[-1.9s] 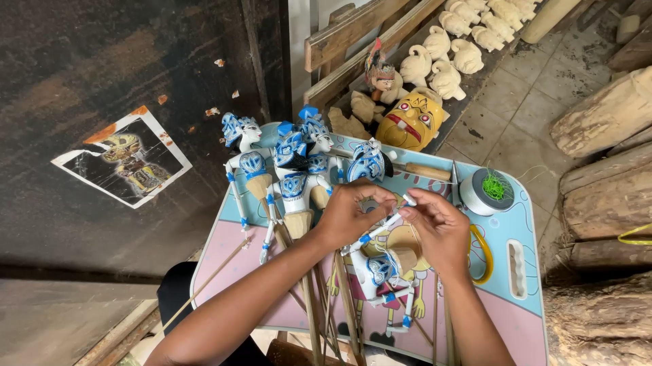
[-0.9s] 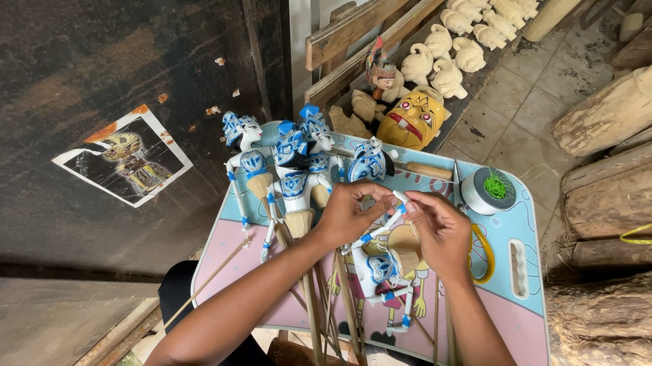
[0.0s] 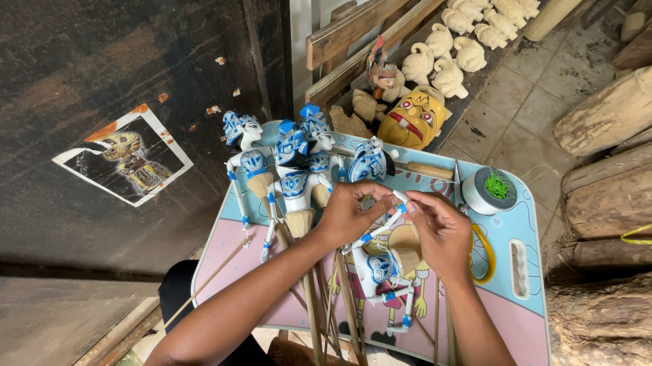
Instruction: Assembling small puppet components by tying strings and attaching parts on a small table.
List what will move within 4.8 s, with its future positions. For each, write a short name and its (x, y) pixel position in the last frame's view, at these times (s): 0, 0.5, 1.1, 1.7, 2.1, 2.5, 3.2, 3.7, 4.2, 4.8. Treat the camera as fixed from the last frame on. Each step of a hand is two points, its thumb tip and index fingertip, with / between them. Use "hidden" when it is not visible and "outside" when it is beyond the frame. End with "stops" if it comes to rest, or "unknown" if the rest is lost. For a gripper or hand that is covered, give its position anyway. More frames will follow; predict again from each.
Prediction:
blue and white puppet torso with jointed arms: (379, 267) (380, 267) (380, 268) (379, 276) (379, 276) (379, 275) (379, 276) (381, 282) stops

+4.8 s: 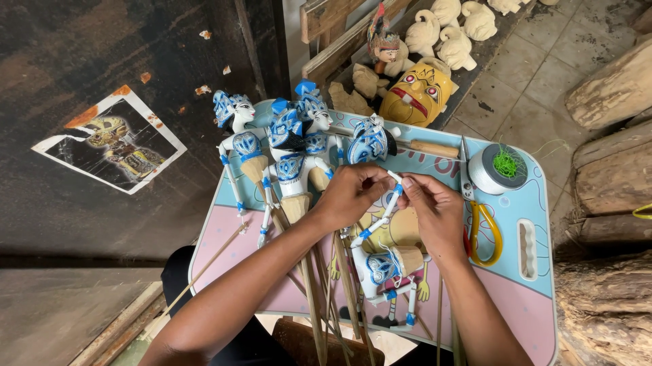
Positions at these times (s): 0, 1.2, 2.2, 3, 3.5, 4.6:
left hand: (388, 182)/(393, 186) (387, 175)/(399, 174) (394, 181)/(400, 184) (399, 189)/(401, 183) (393, 184)/(400, 181) (388, 171)/(392, 174)

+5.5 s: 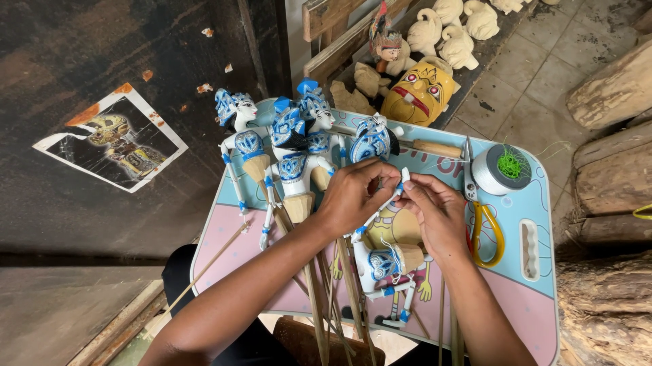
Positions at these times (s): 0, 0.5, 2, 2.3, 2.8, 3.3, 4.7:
left hand: (395, 180)/(399, 175) (395, 182)/(399, 175) (394, 182)/(396, 175) (394, 180)/(396, 175) (395, 181)/(395, 177) (396, 184)/(395, 177) (400, 179)/(402, 160)

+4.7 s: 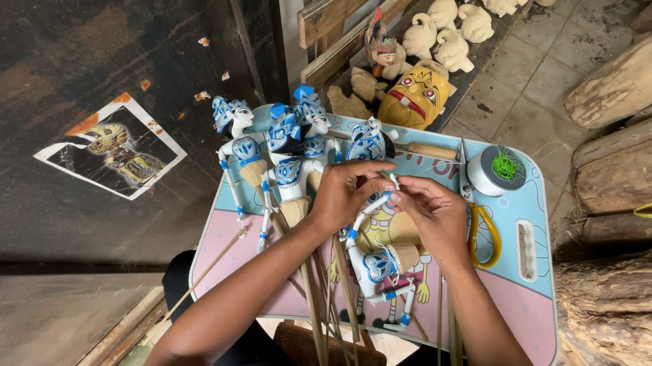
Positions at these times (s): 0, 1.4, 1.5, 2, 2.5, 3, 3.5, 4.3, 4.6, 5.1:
short white string: hidden (408, 190) (407, 190) (408, 195) (408, 196) (405, 197) (406, 195) hidden hidden (388, 235)
left hand: (394, 182)/(395, 164) (399, 193)/(397, 183) (397, 193)/(396, 184) (397, 196)/(401, 187) (394, 202)/(395, 190) (387, 199)/(400, 190) (404, 208)/(410, 182) (389, 170)/(393, 161) (384, 166)/(388, 160) (380, 179)/(386, 169)
right hand: (393, 194)/(400, 179) (435, 179)/(422, 183) (441, 177)/(432, 177) (444, 173)/(437, 177) (441, 175)/(433, 180) (442, 175)/(434, 179) (433, 178)/(422, 187) (390, 196)/(386, 190) (359, 234)/(366, 229) (380, 213)/(382, 210)

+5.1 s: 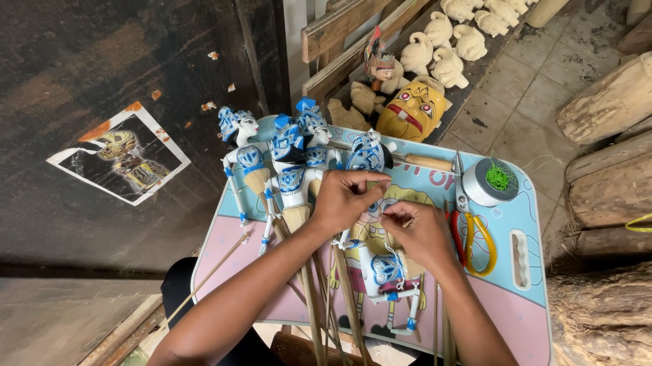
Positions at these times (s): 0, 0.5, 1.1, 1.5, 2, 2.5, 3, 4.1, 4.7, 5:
blue and white puppet torso with jointed arms: (385, 269) (388, 262) (383, 256) (384, 256) (384, 259) (383, 267) stops
thin wooden control rod: hidden (400, 235) (404, 234) (420, 243) (418, 245) (418, 247) (418, 248) (420, 249) stops
left hand: (381, 187)/(387, 178) (392, 184)/(400, 180) (389, 192)/(393, 183) (391, 192)/(397, 182) (395, 191)/(399, 181) (392, 189)/(398, 183) (393, 192)/(398, 181) (392, 190)/(401, 183) (394, 190)/(404, 184) (399, 200)/(404, 183)
right hand: (381, 221)/(383, 218) (394, 210)/(394, 198) (402, 200)/(403, 190) (405, 196)/(409, 185) (403, 198)/(406, 187) (403, 198)/(404, 187) (401, 198)/(404, 188) (399, 200)/(405, 190) (405, 192)/(403, 186) (412, 191)/(406, 192)

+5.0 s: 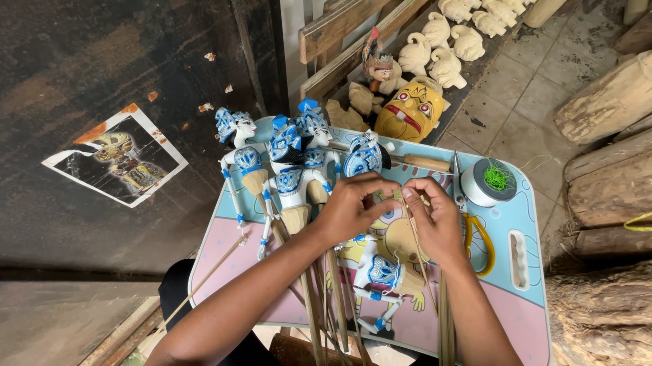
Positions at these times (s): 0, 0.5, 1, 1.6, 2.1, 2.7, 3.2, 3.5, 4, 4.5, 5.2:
thin wooden control rod: (419, 254) (415, 257) (413, 263) (411, 269) (408, 262) (410, 263) (411, 270) (410, 272) (411, 274) stops
left hand: (396, 200)/(401, 184) (392, 197)/(393, 190) (389, 204)/(390, 198) (390, 207)/(392, 203) (385, 200)/(389, 196) (382, 200)/(388, 196) (382, 203)/(389, 197) (381, 202)/(388, 198) (384, 205)/(389, 200) (385, 204)/(392, 195) (389, 206)/(394, 199)
right hand: (409, 192)/(403, 193) (425, 187)/(415, 190) (441, 185)/(435, 185) (449, 185)/(442, 186) (450, 182)/(440, 184) (409, 193)/(402, 185) (406, 197)/(403, 195) (435, 186)/(431, 184) (415, 201)/(412, 199) (413, 198)/(398, 187) (403, 198)/(401, 201)

